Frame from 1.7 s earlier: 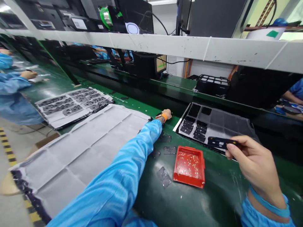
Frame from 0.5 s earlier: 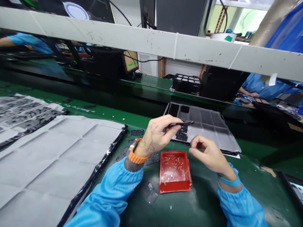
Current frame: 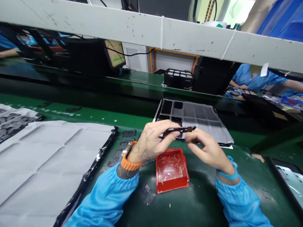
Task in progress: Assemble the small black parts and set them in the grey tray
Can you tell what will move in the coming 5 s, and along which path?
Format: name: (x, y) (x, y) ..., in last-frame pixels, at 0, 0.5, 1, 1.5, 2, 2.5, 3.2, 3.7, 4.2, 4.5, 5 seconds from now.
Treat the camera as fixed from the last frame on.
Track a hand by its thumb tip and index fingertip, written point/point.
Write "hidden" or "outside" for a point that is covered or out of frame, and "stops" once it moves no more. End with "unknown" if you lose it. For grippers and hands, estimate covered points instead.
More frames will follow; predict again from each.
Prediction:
small black plastic plate: (180, 131) (189, 139) (189, 140) (189, 141) (191, 140) (188, 137) (191, 136) (192, 138) (190, 137) (189, 138) (188, 140)
left hand: (178, 131)/(180, 132) (190, 142)/(186, 141) (196, 143)/(187, 145) (195, 143)/(187, 144) (193, 140)/(189, 141) (186, 133)/(184, 128) (187, 135)/(188, 131) (187, 135)/(188, 137) (186, 133)/(187, 134) (184, 132)/(185, 135) (184, 133)/(181, 137)
right hand: (187, 145)/(189, 144) (199, 138)/(197, 132) (200, 138)/(200, 136) (201, 139)/(200, 135) (200, 137)/(199, 133) (200, 138)/(198, 133) (198, 132)/(197, 133) (200, 132)/(200, 136) (198, 130)/(197, 134) (197, 131)/(196, 134) (195, 134)/(194, 136)

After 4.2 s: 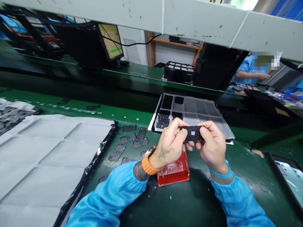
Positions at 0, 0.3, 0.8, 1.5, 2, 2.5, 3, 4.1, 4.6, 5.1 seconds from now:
small black plastic plate: (192, 133) (190, 133) (189, 136) (184, 128) (185, 131) (185, 131) (189, 136) (188, 137) (185, 102) (179, 101)
left hand: (188, 128)/(189, 130) (186, 128)/(186, 131) (185, 129)/(183, 132) (183, 128)/(187, 120) (186, 128)/(191, 125) (185, 128)/(190, 126) (187, 134)/(185, 140) (188, 137)/(188, 142) (185, 131)/(180, 129) (178, 135)/(176, 131)
right hand: (200, 126)/(198, 130) (199, 127)/(197, 130) (197, 130)/(196, 132) (192, 134)/(188, 133) (193, 141)/(195, 145) (191, 142)/(195, 147) (193, 133)/(192, 134) (192, 136)/(196, 137) (184, 100)/(184, 102) (177, 102)/(179, 101)

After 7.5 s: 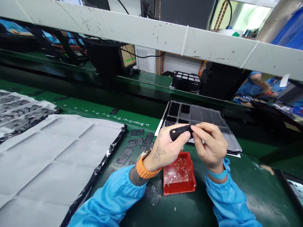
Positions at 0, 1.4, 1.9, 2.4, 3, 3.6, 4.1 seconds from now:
small black plastic plate: (181, 132) (179, 133) (180, 136) (181, 136) (178, 132) (186, 141) (185, 141)
left hand: (191, 132)/(193, 131) (189, 135)/(194, 136) (191, 137)/(195, 141) (192, 137)/(195, 138) (186, 134)/(186, 129) (187, 147)/(196, 142) (185, 149)/(194, 142)
right hand: (195, 132)/(190, 129) (193, 135)/(187, 131) (196, 135)/(191, 134) (196, 135)/(191, 136) (193, 148)/(194, 151) (189, 149)/(180, 140) (189, 150)/(180, 143)

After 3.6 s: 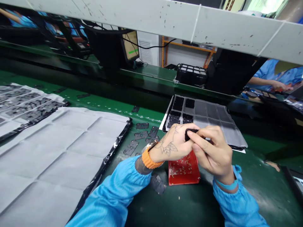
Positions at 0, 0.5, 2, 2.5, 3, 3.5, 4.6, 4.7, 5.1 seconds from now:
small black plastic plate: (194, 134) (192, 135) (199, 130) (198, 129) (199, 130) (201, 133) (189, 131) stops
left hand: (193, 141)/(202, 136) (191, 143)/(200, 137) (200, 130)/(201, 124) (201, 124)/(199, 124) (201, 127)/(200, 124) (202, 129)/(201, 129) (194, 124)/(197, 123) (195, 127)/(198, 126) (191, 124)/(194, 123)
right hand: (195, 143)/(187, 134) (195, 144)/(186, 137) (206, 127)/(203, 126) (205, 127)/(201, 125) (205, 126)/(200, 126) (208, 130)/(204, 132) (195, 140)/(195, 142) (196, 143)/(197, 147) (194, 140)/(196, 146)

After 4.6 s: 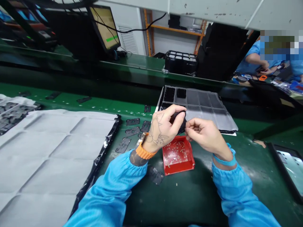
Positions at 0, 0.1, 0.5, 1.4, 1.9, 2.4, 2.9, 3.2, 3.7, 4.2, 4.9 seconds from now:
small black plastic plate: (179, 121) (181, 123) (179, 122) (186, 117) (185, 120) (210, 120) (213, 119) (215, 119) (208, 119) (202, 120) (188, 123)
small black plastic plate: (147, 108) (147, 108) (147, 108) (147, 108) (147, 108) hidden hidden hidden (143, 109) (135, 182) hidden
left hand: (184, 114)/(186, 112) (185, 116)/(188, 115) (181, 114)/(184, 113) (185, 120)/(191, 112) (185, 126)/(190, 117) (158, 110)/(157, 107) (158, 114)/(158, 110) (160, 112)/(159, 109) (148, 104)/(146, 103) (128, 175)/(132, 179) (188, 123)/(193, 118)
right hand: (187, 130)/(187, 131) (187, 132)/(189, 136) (185, 129)/(187, 135) (186, 128)/(190, 131) (190, 121)/(190, 124) (216, 115)/(214, 115) (218, 114)/(216, 115) (219, 113)/(218, 114) unknown

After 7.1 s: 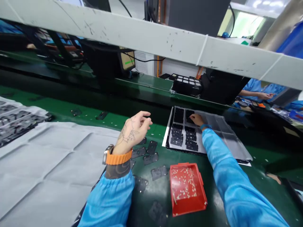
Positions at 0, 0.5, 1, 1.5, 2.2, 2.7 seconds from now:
small black plastic plate: (130, 124) (132, 123) (169, 123) (200, 153) (196, 161) (199, 164)
left hand: (151, 120)/(151, 117) (133, 118)/(129, 116) (168, 128)/(167, 127) (202, 153)/(203, 145) (198, 159)/(206, 158) (202, 162)/(207, 162)
right hand: (187, 117)/(188, 115) (193, 113)/(195, 116) (201, 134)/(200, 130) (206, 147)/(201, 145) (204, 153)/(199, 155) (208, 155)/(204, 157)

